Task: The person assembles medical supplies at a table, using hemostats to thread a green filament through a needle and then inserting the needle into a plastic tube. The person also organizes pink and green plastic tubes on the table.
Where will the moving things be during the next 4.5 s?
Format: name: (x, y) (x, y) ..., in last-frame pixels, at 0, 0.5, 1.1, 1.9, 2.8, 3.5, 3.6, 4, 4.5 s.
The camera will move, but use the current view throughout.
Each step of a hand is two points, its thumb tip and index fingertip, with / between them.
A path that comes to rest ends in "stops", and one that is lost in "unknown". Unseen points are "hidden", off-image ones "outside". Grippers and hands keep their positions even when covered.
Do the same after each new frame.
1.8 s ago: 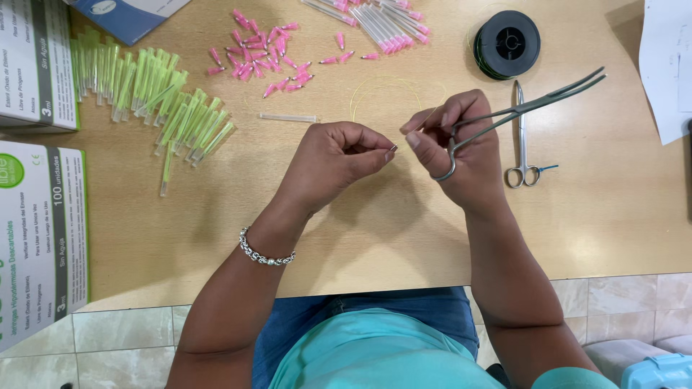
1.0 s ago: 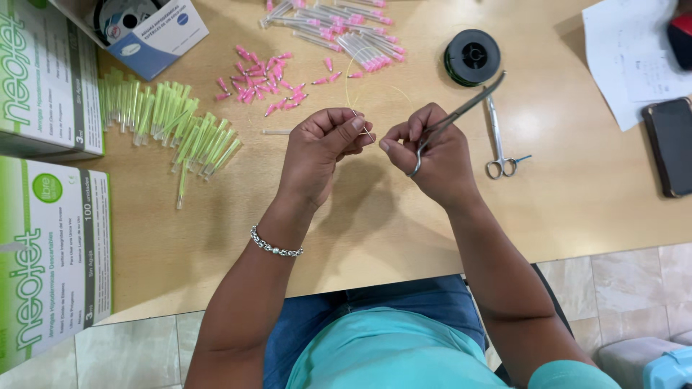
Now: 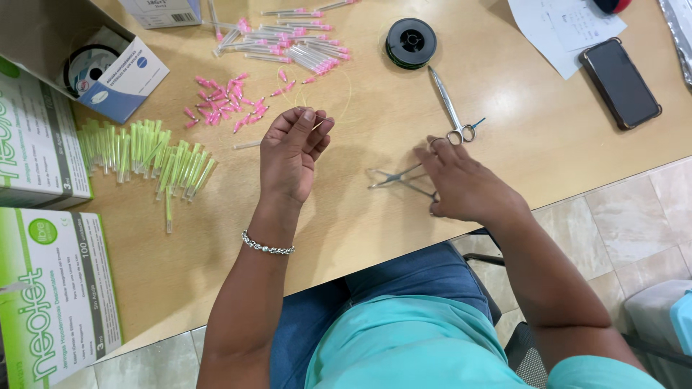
steel scissors with blue tie: (451, 111) (451, 109) (459, 112) (414, 129) (427, 109) stops
thin yellow-green filament: (330, 84) (310, 89) (320, 86) (317, 87) (330, 99) (343, 117) (344, 116) (344, 122) (348, 105)
thin metal needle: (317, 125) (324, 122) (325, 121) (327, 121) (342, 144) (346, 147) stops
left hand: (311, 111)/(308, 113) (313, 114)/(312, 119) (311, 116)/(311, 120) (310, 116)/(311, 120) (340, 130)/(340, 129) (344, 130)/(346, 129) (344, 131)/(346, 130) (347, 134)/(347, 133) (350, 136)/(348, 137)
right hand: (432, 211)/(419, 153) (459, 141)/(459, 128) (473, 139)/(478, 133) (416, 177)/(427, 154) (336, 113)/(336, 114) (341, 109)/(347, 112) (342, 106)/(348, 110) (340, 116)/(347, 119) (342, 107)/(345, 113)

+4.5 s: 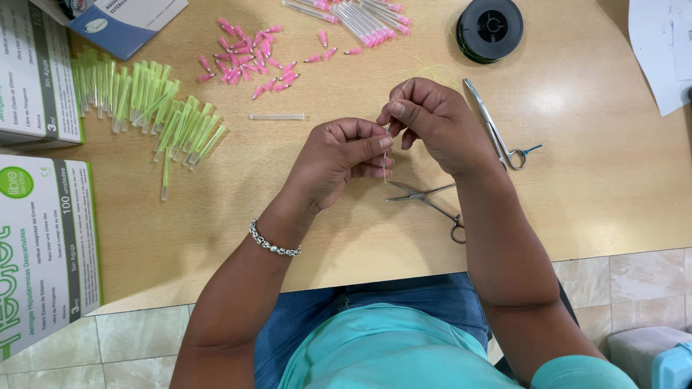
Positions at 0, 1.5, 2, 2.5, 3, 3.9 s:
thin yellow-green filament: (398, 102) (410, 91) (415, 84) stops
right hand: (390, 103)/(392, 110) (387, 114)/(397, 101) (386, 111)/(399, 95) (387, 108)/(401, 91) (394, 105)/(401, 89) (388, 119)/(398, 93)

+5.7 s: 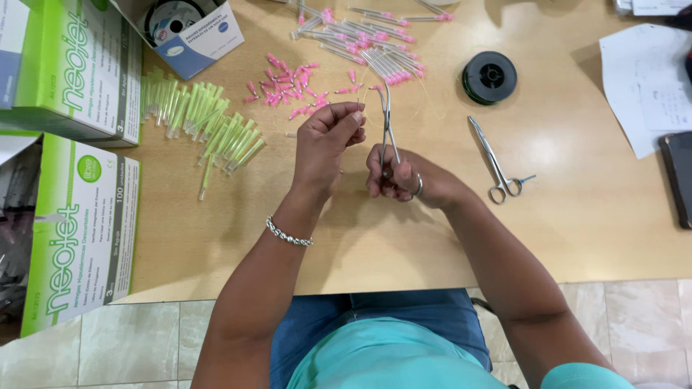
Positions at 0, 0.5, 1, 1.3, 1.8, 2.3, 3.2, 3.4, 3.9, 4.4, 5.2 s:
thin metal needle: (360, 110) (385, 122) (383, 115) (383, 115) (385, 114) (385, 111) (385, 116) stops
left hand: (358, 114)/(360, 107) (384, 130)/(387, 121) (377, 128)/(381, 113) (375, 128)/(382, 113) (375, 129)/(383, 114) (374, 127)/(380, 112) (378, 127)/(387, 117) (379, 126)/(388, 118) (375, 128)/(385, 122) (378, 126)/(382, 118) (379, 132)/(383, 119)
right hand: (405, 165)/(374, 174) (435, 168)/(379, 179) (427, 172)/(385, 187) (426, 164)/(391, 189) (427, 163)/(396, 189) (410, 160)/(403, 191) (427, 155)/(388, 188) (428, 153)/(390, 189) (416, 160)/(404, 193) (434, 147)/(385, 186) (418, 157)/(403, 194)

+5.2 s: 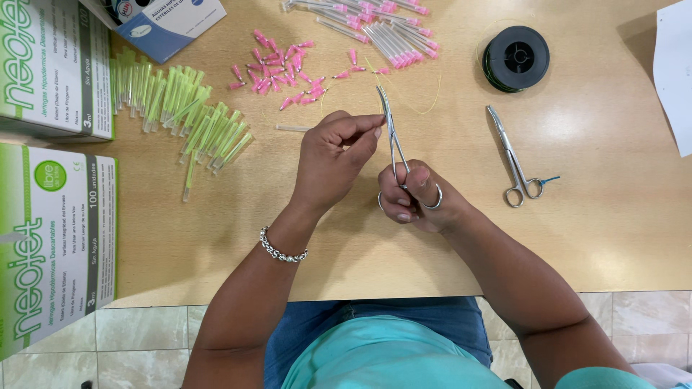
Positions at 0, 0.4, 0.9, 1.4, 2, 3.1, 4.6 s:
curved steel hemostat: (395, 143) (404, 141) (397, 148) (395, 148) (395, 150) (391, 150) (421, 200)
thin yellow-green filament: (391, 89) (401, 86) (396, 89) (396, 89) (398, 92) (401, 93) (405, 118)
thin metal needle: (384, 117) (364, 109) (363, 104) (363, 105) (362, 106) (363, 109) (390, 133)
left hand: (378, 133)/(383, 117) (362, 119)/(368, 102) (360, 118)/(361, 103) (361, 125)/(363, 106) (360, 128)/(361, 106) (360, 129)/(363, 110) (388, 141)/(389, 137)
right hand: (422, 165)/(404, 201) (406, 188)/(392, 198) (386, 205)/(410, 190) (384, 207)/(407, 193) (385, 209)/(403, 199) (377, 201)/(400, 194) (417, 104)/(410, 116)

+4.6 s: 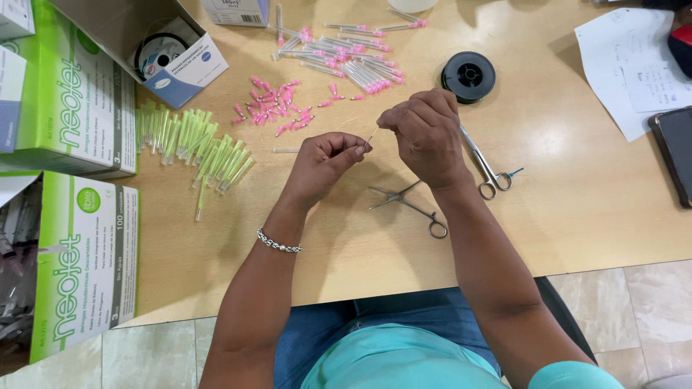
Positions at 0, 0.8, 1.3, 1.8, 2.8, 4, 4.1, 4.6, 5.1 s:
thin yellow-green filament: (378, 125) (353, 116) (357, 144) (329, 115) (337, 129) (339, 156) (342, 158) (338, 164) (324, 159)
thin metal needle: (369, 140) hidden hidden (336, 134) (344, 153) hidden hidden hidden hidden
left hand: (367, 147)/(368, 144) (367, 155)/(373, 142) (357, 144)/(360, 128) (333, 126)/(334, 102) (346, 146)/(346, 113) (339, 171)/(345, 159) (342, 173)/(348, 161) (345, 176)/(347, 161) (329, 166)/(331, 145)
right hand: (385, 112)/(381, 123) (373, 122)/(372, 126) (365, 135)/(361, 139) (361, 138)/(361, 144) (371, 154)/(368, 166) (358, 159)/(355, 165) (359, 161)/(356, 166) (368, 155)/(344, 159) (349, 168)/(349, 168)

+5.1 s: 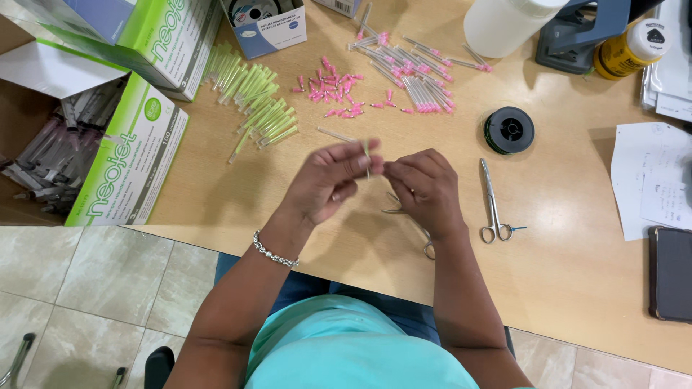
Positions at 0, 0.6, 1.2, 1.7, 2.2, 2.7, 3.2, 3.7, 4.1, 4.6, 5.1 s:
thin yellow-green filament: (367, 155) (383, 174) (381, 156) (383, 161) (380, 163) (373, 204) (383, 182) (389, 171) (376, 171) (364, 183) (370, 178)
left hand: (369, 162)/(376, 145) (382, 188)/(391, 171) (384, 166)/(389, 151) (384, 174)/(397, 161) (379, 170)/(385, 166) (372, 210)/(370, 181) (380, 181)/(381, 162) (382, 174)/(384, 168) (379, 174)/(378, 171) (369, 183)/(369, 180) (371, 182)/(367, 175)
right hand: (384, 170)/(384, 170) (401, 158)/(397, 161) (389, 168)/(386, 172) (396, 163)/(394, 172) (389, 173)/(388, 172) (369, 210)/(365, 188) (385, 172)/(385, 176) (398, 163)/(395, 169) (360, 198)/(377, 166) (371, 190)/(362, 175) (376, 175)/(372, 175)

